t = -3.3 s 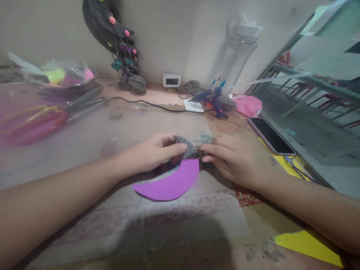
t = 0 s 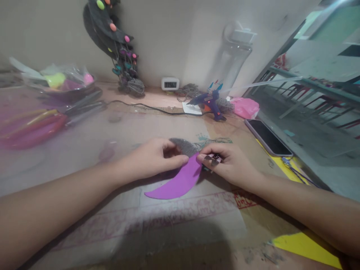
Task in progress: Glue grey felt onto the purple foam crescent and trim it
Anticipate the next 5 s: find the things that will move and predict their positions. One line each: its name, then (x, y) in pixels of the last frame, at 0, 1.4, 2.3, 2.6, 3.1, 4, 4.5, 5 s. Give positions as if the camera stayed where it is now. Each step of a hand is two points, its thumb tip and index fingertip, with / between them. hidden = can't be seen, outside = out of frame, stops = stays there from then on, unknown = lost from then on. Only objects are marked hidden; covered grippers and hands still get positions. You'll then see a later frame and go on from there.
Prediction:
purple foam crescent with grey felt: (184, 181) (184, 181) (181, 188) (181, 186) (181, 186) (184, 181) (186, 180) (187, 174)
small thread snips: (213, 159) (213, 157) (197, 156) (196, 157) (197, 157) (211, 161) (212, 157) (211, 153)
left hand: (190, 158)/(179, 167) (188, 145)/(178, 159) (187, 146)/(176, 160) (186, 146)/(175, 160) (187, 147)/(177, 160) (190, 155)/(186, 163) (190, 158)/(188, 161) (190, 151)/(181, 163)
right hand: (199, 160)/(198, 163) (197, 158)/(200, 161) (198, 160)/(199, 152) (197, 160)/(198, 153) (199, 159)/(199, 152) (199, 163)/(197, 167) (197, 159)/(201, 165) (198, 157)/(203, 164)

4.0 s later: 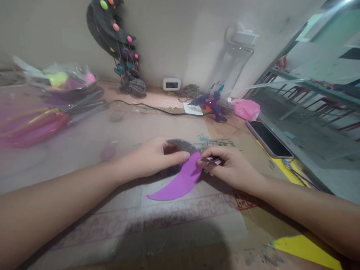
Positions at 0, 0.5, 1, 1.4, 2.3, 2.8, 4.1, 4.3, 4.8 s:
purple foam crescent with grey felt: (185, 181) (188, 180) (188, 175) (183, 174) (200, 146) (202, 144) (197, 170) stops
small thread snips: (212, 162) (213, 158) (212, 154) (212, 157) (220, 170) (207, 171) (208, 152) (202, 152) (201, 152)
left hand: (192, 156)/(188, 163) (191, 159)/(189, 162) (191, 151)/(182, 163) (191, 147)/(180, 161) (188, 148)/(182, 141) (192, 153)/(190, 152) (188, 147)/(175, 162) stops
right hand: (200, 164)/(198, 168) (199, 160)/(202, 166) (199, 157)/(204, 165) (199, 159)/(203, 167) (217, 155)/(218, 161) (209, 157)/(208, 161) (208, 155)/(201, 144) (205, 153)/(199, 145) (203, 154)/(198, 147)

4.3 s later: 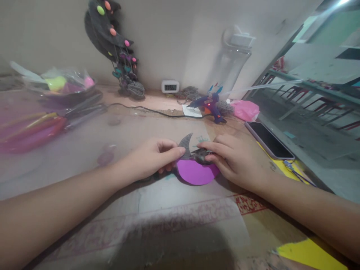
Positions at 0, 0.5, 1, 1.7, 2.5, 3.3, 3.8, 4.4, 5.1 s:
purple foam crescent with grey felt: (196, 173) (196, 171) (195, 171) (197, 173) (195, 172) (196, 172) (197, 173) (198, 171) (200, 180)
small thread snips: (201, 155) (200, 155) (200, 155) (202, 154) (199, 155) (199, 154) (199, 155) (208, 149) (206, 157)
left hand: (185, 150)/(174, 165) (187, 150)/(176, 166) (188, 149)/(178, 164) (188, 150)/(178, 165) (188, 150)/(177, 165) (188, 149)/(179, 165) (189, 151)/(177, 167) (186, 148)/(177, 165) (192, 156)/(182, 170)
right hand: (204, 156)/(198, 147) (202, 157)/(197, 150) (202, 157)/(197, 150) (202, 157)/(197, 153) (201, 158)/(196, 152) (202, 158)/(197, 150) (201, 159)/(196, 152) (207, 151)/(202, 145) (195, 161)/(195, 161)

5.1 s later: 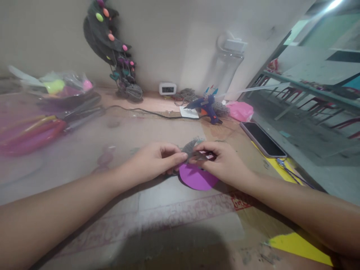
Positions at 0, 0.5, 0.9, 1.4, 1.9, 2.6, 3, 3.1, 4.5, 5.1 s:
purple foam crescent with grey felt: (196, 178) (196, 176) (196, 179) (197, 170) (204, 172) (201, 178) (200, 178) (200, 177) (197, 187) (197, 184)
small thread snips: (202, 157) (208, 152) (203, 161) (214, 132) (213, 131) (200, 155) (199, 156) (199, 156) (199, 157) (201, 154)
left hand: (189, 156)/(180, 169) (186, 154)/(178, 166) (188, 157)/(177, 170) (184, 151)/(179, 161) (184, 148)/(179, 158) (181, 147)/(181, 157) (181, 147)/(181, 156) (182, 147)/(182, 156) (182, 147)/(181, 158) (183, 147)/(179, 159)
right hand: (192, 160)/(192, 160) (200, 150)/(199, 157) (196, 162)/(192, 165) (207, 134)/(202, 136) (212, 136)/(201, 133) (202, 157)/(194, 150) stops

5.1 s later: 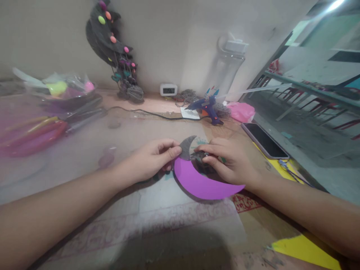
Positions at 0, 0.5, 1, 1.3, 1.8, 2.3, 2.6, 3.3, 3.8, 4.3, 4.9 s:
purple foam crescent with grey felt: (199, 186) (196, 183) (194, 181) (198, 182) (199, 186) (196, 188) (199, 181) (192, 151) (196, 151) (197, 155) (196, 159)
small thread snips: (202, 155) (199, 156) (200, 156) (203, 151) (200, 156) (199, 158) (204, 154) (222, 131) (227, 133) (230, 127) hidden
left hand: (184, 149)/(180, 160) (183, 148)/(180, 159) (182, 148)/(179, 159) (182, 148)/(177, 159) (182, 148)/(179, 159) (182, 149)/(180, 159) (184, 149)/(179, 160) (177, 136)/(170, 151) (185, 145)/(176, 155) (184, 151)/(186, 150) (180, 142)/(171, 156)
right hand: (203, 159)/(195, 153) (202, 158)/(195, 152) (200, 159)/(193, 154) (204, 153)/(196, 149) (202, 159)/(194, 154) (201, 161)/(193, 154) (203, 157)/(196, 152) (211, 134)/(214, 140) (215, 134)/(218, 142) (218, 131)/(222, 138) (229, 142)/(218, 130)

